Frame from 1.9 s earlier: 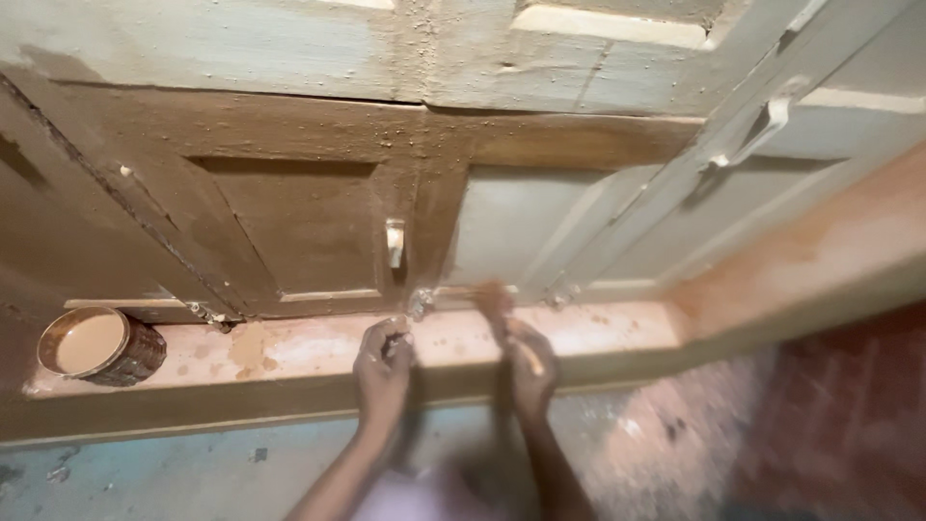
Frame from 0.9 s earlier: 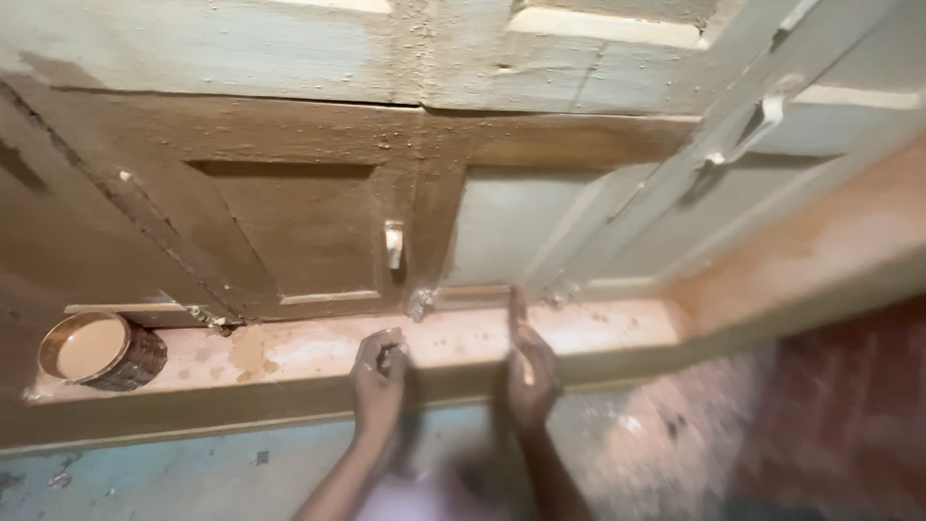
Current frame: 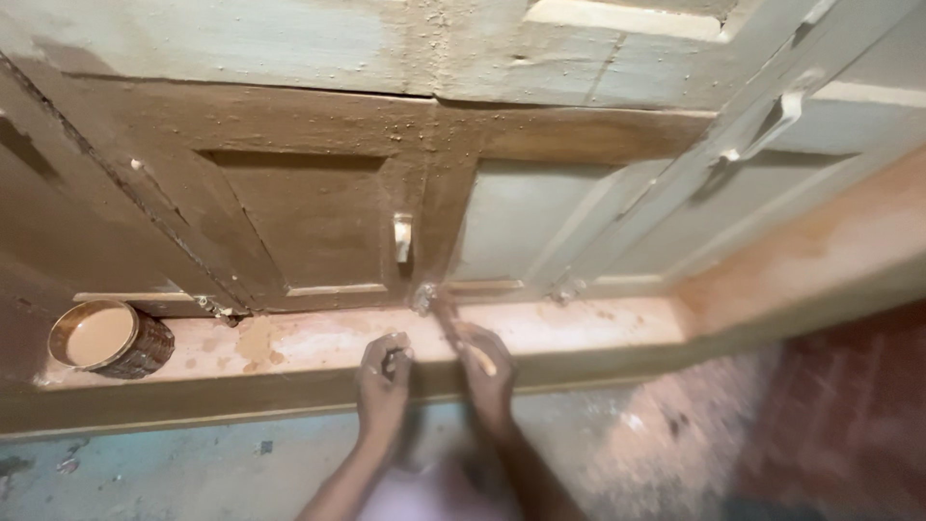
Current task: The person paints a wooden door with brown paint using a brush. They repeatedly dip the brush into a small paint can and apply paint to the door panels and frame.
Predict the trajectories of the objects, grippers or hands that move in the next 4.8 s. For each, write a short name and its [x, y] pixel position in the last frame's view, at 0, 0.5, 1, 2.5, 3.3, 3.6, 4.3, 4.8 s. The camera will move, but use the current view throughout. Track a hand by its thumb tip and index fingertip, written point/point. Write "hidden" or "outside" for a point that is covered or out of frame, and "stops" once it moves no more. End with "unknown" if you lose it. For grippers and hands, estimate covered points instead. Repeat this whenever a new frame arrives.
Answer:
wooden-handled paintbrush: [460, 336] [477, 332] [490, 340] [32, 337] [21, 328] [10, 349] [79, 349] [154, 344]
left hand: [408, 354]/[405, 341] [407, 358]/[405, 343] [411, 365]/[408, 357] [111, 467]/[117, 454] [89, 490]/[96, 481] [98, 483]/[102, 477] [123, 496]/[129, 486] [138, 485]/[152, 473]
right hand: [465, 344]/[466, 330] [484, 348]/[485, 336] [492, 359]/[493, 348] [38, 328]/[41, 317] [16, 313]/[19, 308] [32, 349]/[31, 339] [125, 353]/[125, 339] [199, 334]/[207, 327]

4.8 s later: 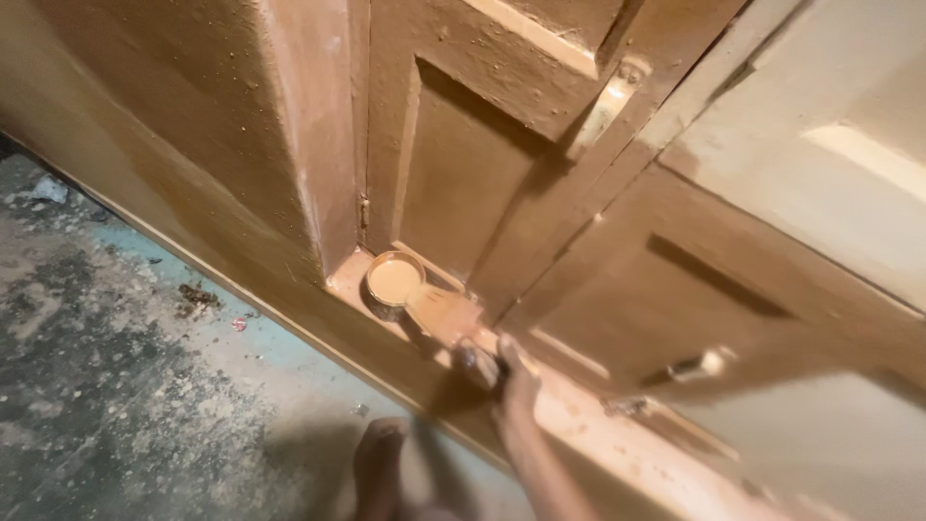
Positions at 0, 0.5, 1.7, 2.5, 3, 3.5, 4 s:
wooden-handled paintbrush: [466, 329] [455, 333] outside outside outside outside outside
left hand: [396, 428]/[400, 421] [415, 429]/[414, 419] [832, 516]/[826, 490] outside/[923, 504] [909, 513]/[895, 480] [881, 513]/[866, 513] [886, 516]/[869, 494]
right hand: [505, 343]/[502, 338] [496, 346]/[486, 336] outside outside outside outside outside

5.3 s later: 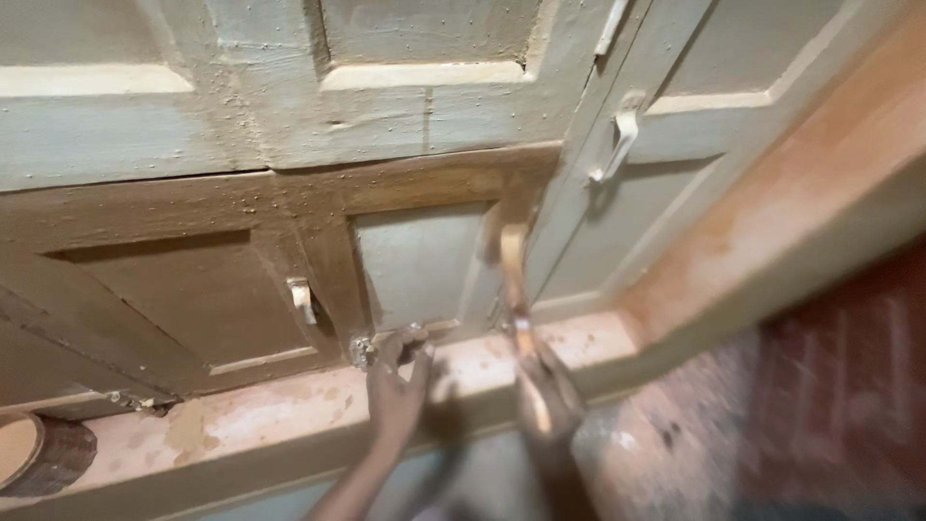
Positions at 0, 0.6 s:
right hand: [525, 365]/[530, 348] [530, 381]/[530, 373]

